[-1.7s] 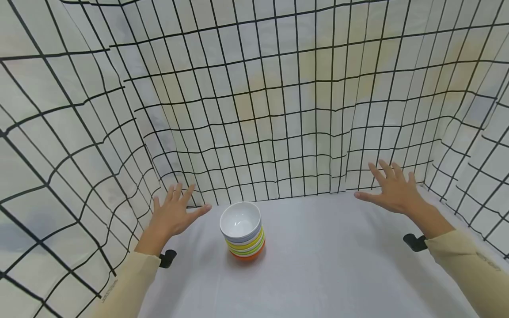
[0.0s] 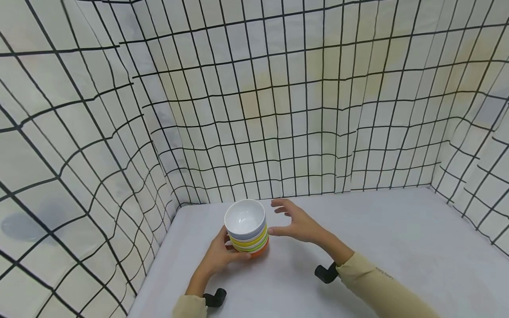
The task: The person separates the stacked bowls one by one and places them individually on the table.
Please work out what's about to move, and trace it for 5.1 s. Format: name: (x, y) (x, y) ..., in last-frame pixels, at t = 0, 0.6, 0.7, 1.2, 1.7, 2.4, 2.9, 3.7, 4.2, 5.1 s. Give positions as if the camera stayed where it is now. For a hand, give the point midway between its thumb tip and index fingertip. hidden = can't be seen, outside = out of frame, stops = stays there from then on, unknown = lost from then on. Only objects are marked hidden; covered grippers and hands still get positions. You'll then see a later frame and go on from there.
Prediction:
white bowl: (245, 219) (245, 219) (245, 218) (245, 218) (245, 218) (245, 217) (246, 210) (276, 201) (296, 200) (318, 197)
right hand: (259, 216) (242, 215) (242, 216) (238, 215) (237, 216) (238, 214) (240, 207) (269, 201) (288, 200) (310, 198)

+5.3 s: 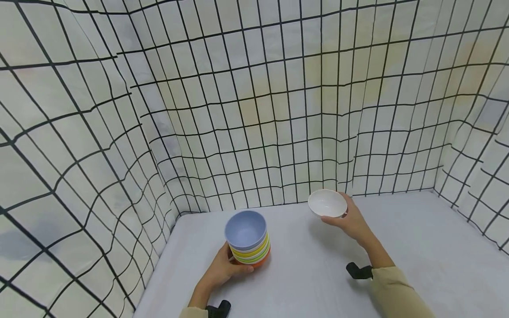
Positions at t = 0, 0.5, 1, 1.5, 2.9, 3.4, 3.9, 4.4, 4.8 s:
white bowl: (328, 204) (348, 206) (354, 210) (363, 210) hidden (369, 202) stops
right hand: (320, 204) (338, 205) (346, 210) (355, 211) unknown

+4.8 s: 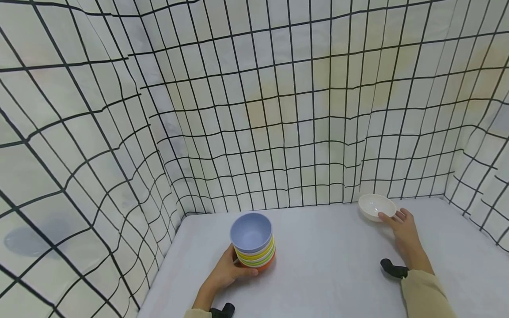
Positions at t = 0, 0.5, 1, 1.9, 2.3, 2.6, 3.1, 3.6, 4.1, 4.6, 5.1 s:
right hand: (381, 209) (385, 200) (369, 186) (286, 218) (271, 231) (261, 233) (252, 231) (246, 229) (244, 229) (244, 228) (248, 222)

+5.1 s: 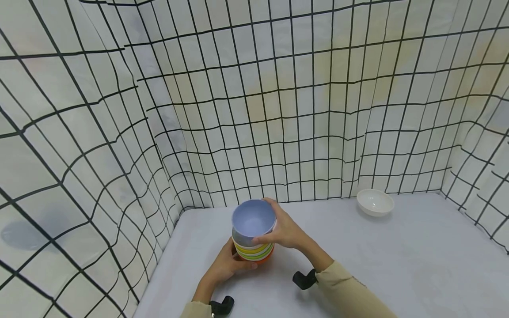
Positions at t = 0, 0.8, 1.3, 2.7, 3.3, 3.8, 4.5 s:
blue bowl: (254, 220) (281, 209) (289, 207) (313, 204) (329, 207) (333, 209) (335, 207)
right hand: (247, 217) (273, 209) (282, 205) (307, 203) (322, 206) (326, 208) (328, 207)

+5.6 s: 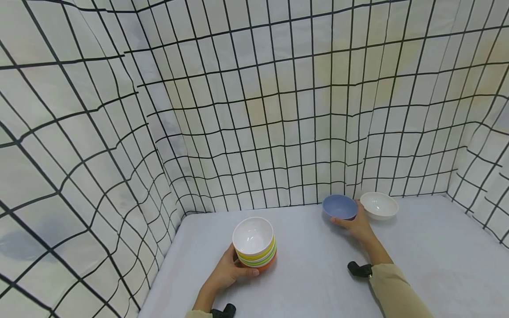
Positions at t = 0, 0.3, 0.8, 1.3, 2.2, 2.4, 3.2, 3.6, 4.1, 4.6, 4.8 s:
right hand: (334, 208) (334, 208) (334, 208) (335, 210) (324, 196) (313, 198) (265, 229) (257, 235) (252, 234) stops

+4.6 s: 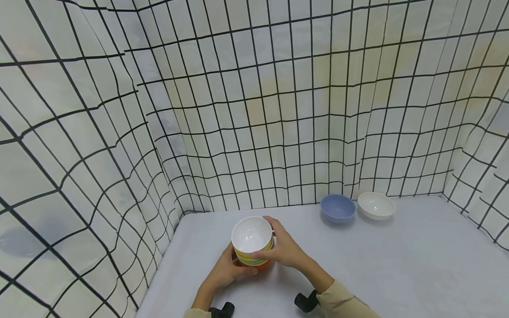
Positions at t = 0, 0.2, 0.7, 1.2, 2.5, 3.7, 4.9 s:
white bowl: (252, 235) (252, 235) (252, 235) (253, 229) (286, 205) (294, 216) (298, 208)
right hand: (248, 233) (247, 234) (245, 233) (247, 229) (280, 206) (287, 216) (292, 210)

